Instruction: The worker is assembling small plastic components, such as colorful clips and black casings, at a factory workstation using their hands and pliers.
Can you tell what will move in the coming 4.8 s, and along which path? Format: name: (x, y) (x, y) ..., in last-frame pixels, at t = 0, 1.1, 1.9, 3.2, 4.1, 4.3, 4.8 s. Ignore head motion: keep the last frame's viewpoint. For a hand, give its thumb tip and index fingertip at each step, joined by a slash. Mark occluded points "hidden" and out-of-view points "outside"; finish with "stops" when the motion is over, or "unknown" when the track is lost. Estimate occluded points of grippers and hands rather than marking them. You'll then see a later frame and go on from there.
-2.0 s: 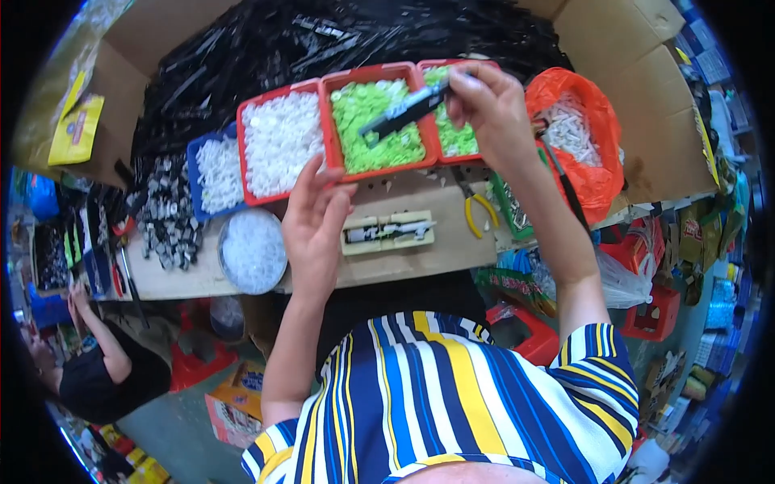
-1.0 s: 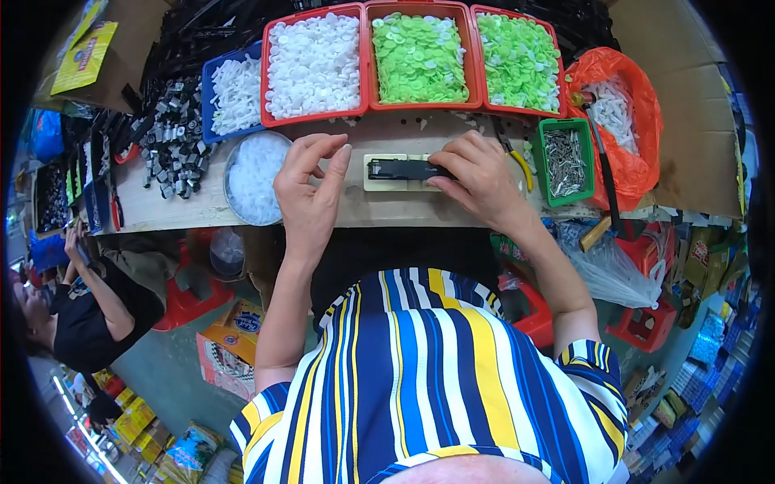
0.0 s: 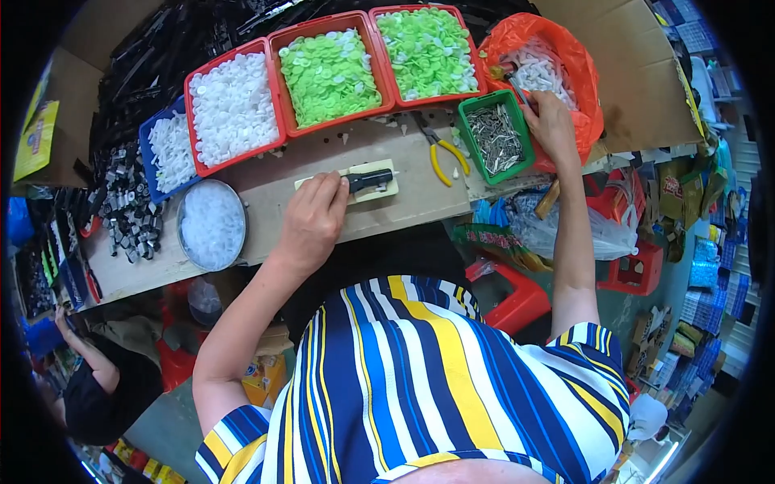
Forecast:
black plastic casing cover: (360, 181) (360, 176) (344, 180) (358, 180) (345, 168) (321, 169) (268, 218)
black casing base with gears and white tip: (362, 186) (362, 186) (362, 186) (362, 186) (349, 171) (326, 171) (271, 223)
small mallet with black handle: (530, 106) (414, 177) (376, 180) (439, 179) (542, 127) stops
yellow-handled pliers: (438, 145) (438, 145) (438, 145) (438, 145) (438, 145) (435, 144) (421, 150)
left hand: (340, 201)/(342, 180) (344, 196)/(346, 179) (365, 218)/(361, 196) (357, 195)/(350, 180) (345, 189)/(339, 155) (338, 188)/(318, 159) (288, 225)/(268, 202)
right hand: (526, 103)/(534, 101) (414, 201)/(411, 177) (373, 193)/(363, 167) (437, 190)/(437, 169) (505, 126)/(508, 119) (443, 167)/(450, 159) (428, 160)/(433, 150)

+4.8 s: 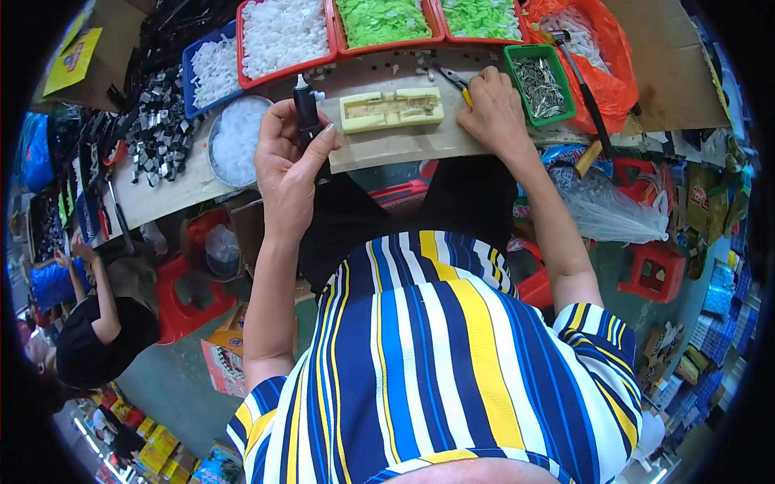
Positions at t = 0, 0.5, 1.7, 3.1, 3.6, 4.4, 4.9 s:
black plastic casing cover: (309, 121) (345, 118) (390, 126) (371, 127) (300, 217) hidden hidden
black casing base with gears and white tip: (312, 121) (349, 118) (394, 127) (376, 129) (303, 219) hidden hidden
yellow-handled pliers: (466, 92) (473, 85) (450, 140) (437, 128) (460, 99) (451, 91) (449, 84)
left hand: (329, 128)/(311, 106) (349, 122)/(360, 115) (400, 131)/(408, 134) (381, 138)/(382, 117) (307, 221)/(301, 217) (217, 38)/(216, 32) (331, 82)/(339, 77)
right hand: (471, 105)/(476, 97) (480, 102)/(477, 93) (462, 161)/(461, 145) (455, 144)/(445, 130) (480, 123)/(473, 103) (471, 126)/(465, 93) (393, 62)/(382, 44)

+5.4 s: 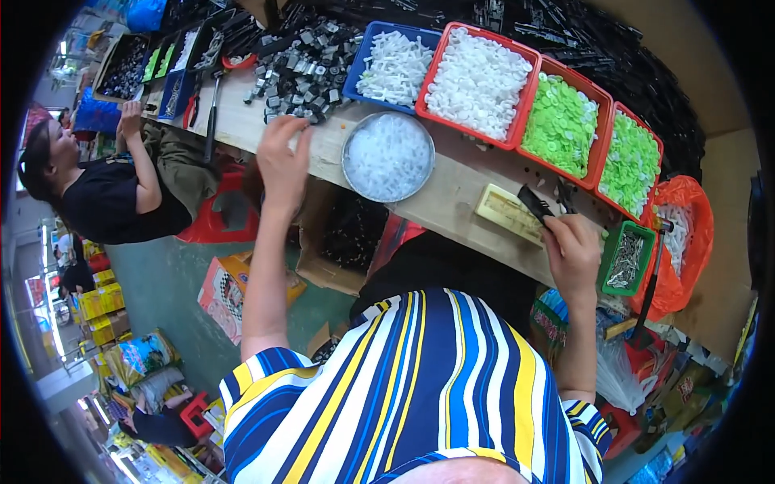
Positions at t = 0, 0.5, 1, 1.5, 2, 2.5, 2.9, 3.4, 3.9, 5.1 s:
black plastic casing half: (540, 209) (515, 210) (517, 212) (517, 209) (529, 215) (531, 216) stops
small gray square cap: hidden (287, 120) (291, 115) (487, 198) (500, 203) stops
white plastic wheel: hidden hidden hidden hidden hidden hidden hidden (491, 124) (536, 196) (538, 201)
small metal pin: hidden hidden hidden hidden hidden hidden hidden (623, 244) (546, 203) (537, 206)
left hand: (307, 132)/(306, 122) (287, 122)/(283, 110) (280, 110)/(289, 105) (478, 205)/(491, 187) (486, 209)/(498, 198) (483, 215)/(495, 201) (483, 125)/(487, 119) (495, 121)/(502, 115) (538, 190)/(538, 191) (533, 198)/(535, 192)
right hand: (547, 233)/(549, 221) (526, 240)/(521, 219) (527, 232)/(525, 218) (526, 224)/(529, 213) (543, 241)/(546, 231) (618, 253)/(621, 248) (622, 252)/(624, 247) (623, 252)/(627, 246) (550, 215)/(558, 206) (542, 214)/(551, 204)

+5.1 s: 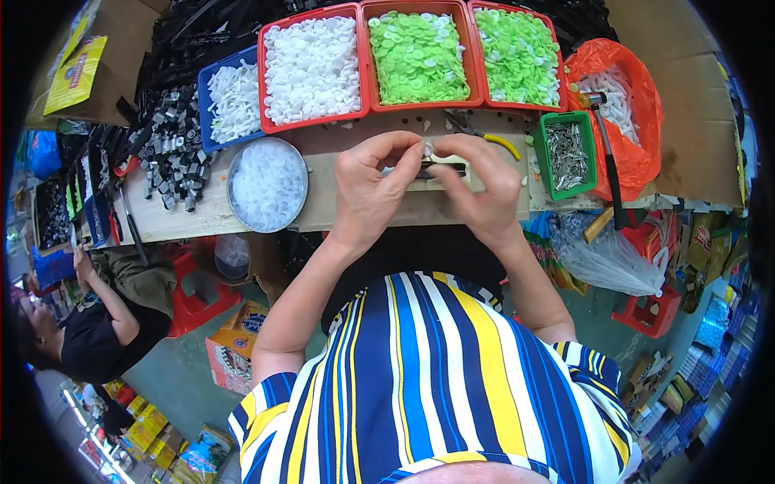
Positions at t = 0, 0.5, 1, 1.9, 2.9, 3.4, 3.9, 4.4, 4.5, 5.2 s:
white plastic wheel: (427, 150) (421, 178) (409, 173) (403, 171) (399, 173) hidden hidden hidden hidden hidden
small metal pin: (429, 156) (421, 176) (409, 172) (403, 170) (400, 173) hidden hidden hidden hidden hidden
green plastic wheel: hidden hidden hidden hidden hidden (452, 117) (449, 126) (445, 151) (443, 154) (411, 172)
small metal pin: hidden hidden hidden hidden (554, 145) (462, 122) (454, 129) (445, 144) (445, 146) (411, 167)
left hand: (419, 151)/(421, 143) (425, 192)/(422, 165) (400, 198)/(402, 174) (406, 194)/(405, 177) (437, 85)/(436, 80) (447, 111)/(444, 107) (445, 128)/(441, 117) (439, 137)/(439, 129) (438, 142)/(440, 132) (398, 185)/(399, 162)
right hand: (436, 162)/(440, 147) (432, 178)/(433, 169) (423, 175)/(420, 166) (426, 171)/(426, 163) (556, 150)/(560, 147) (470, 128)/(476, 118) (459, 137)/(466, 130) (456, 156)/(458, 141) (454, 159)/(455, 144) (429, 181)/(428, 174)

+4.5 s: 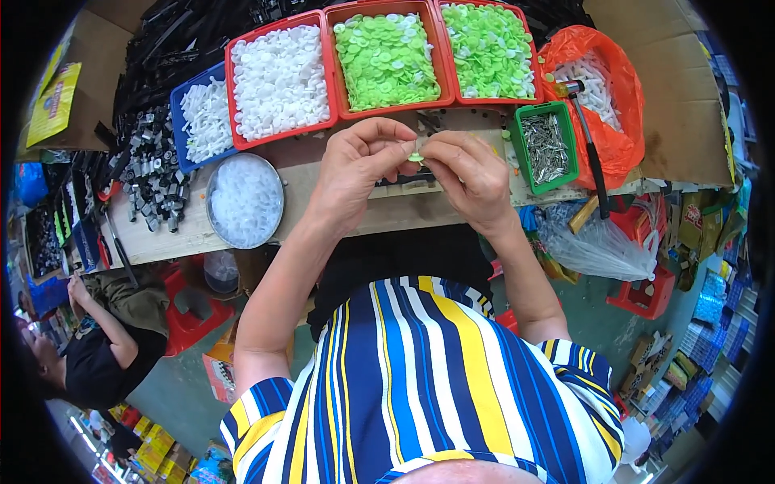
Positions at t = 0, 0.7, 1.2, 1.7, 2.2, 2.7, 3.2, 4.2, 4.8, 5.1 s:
green plastic wheel: (415, 157) (386, 177) (384, 175) hidden hidden hidden hidden hidden hidden hidden
small metal pin: (417, 149) (385, 173) (383, 173) hidden hidden hidden hidden hidden hidden hidden
green plastic wheel: hidden hidden hidden hidden hidden hidden (482, 89) (457, 134) (441, 150) (428, 155)
small metal pin: hidden hidden hidden hidden hidden (537, 141) (509, 112) (458, 137) (442, 153) (431, 157)
left hand: (409, 145)/(411, 135) (374, 191)/(373, 168) (379, 202)/(385, 187) (384, 199)/(385, 184) (417, 144)/(417, 135) (484, 77)/(484, 70) (476, 83)/(473, 85) (449, 144)/(446, 131) (443, 165)/(437, 144) (428, 169)/(425, 148)
right hand: (427, 161)/(426, 146) (405, 185)/(403, 177) (402, 185)/(407, 183) (403, 185)/(395, 173) (540, 147)/(542, 138) (541, 147)/(542, 140) (512, 119)/(515, 105) (463, 141)/(464, 128) (447, 157)/(447, 145) (435, 162)/(437, 152)

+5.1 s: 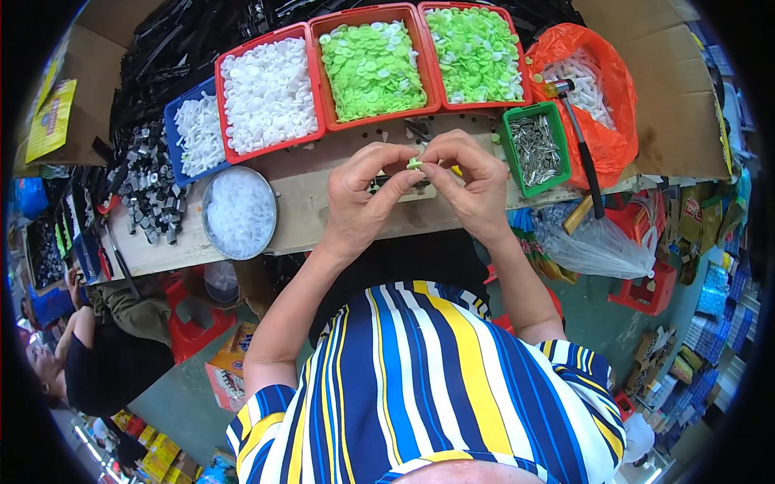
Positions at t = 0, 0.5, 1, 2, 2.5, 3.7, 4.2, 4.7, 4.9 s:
green plastic wheel: (414, 163) (398, 176) (384, 184) stops
small metal pin: (418, 165) (399, 178) (385, 186) hidden hidden hidden hidden hidden hidden
white plastic stick: hidden hidden hidden hidden hidden (603, 85) (586, 76) (575, 78) (517, 96)
small white plastic lever: hidden hidden hidden hidden hidden (184, 93) (205, 182) (216, 198) (226, 196)
left hand: (416, 177)/(412, 155) (396, 195)/(390, 172) (378, 215)/(382, 195) (372, 212)/(381, 190) (373, 211)/(374, 186) (183, 87)/(183, 90) (201, 192)/(199, 182) (215, 205)/(214, 195) (223, 205)/(220, 196)
right hand: (422, 170)/(424, 160) (409, 185)/(410, 177) (395, 189)/(396, 183) (420, 180)/(408, 169) (595, 93)/(598, 85) (603, 93)/(604, 90) (590, 86)/(591, 79) (581, 91)/(581, 81) (530, 107)/(531, 98)

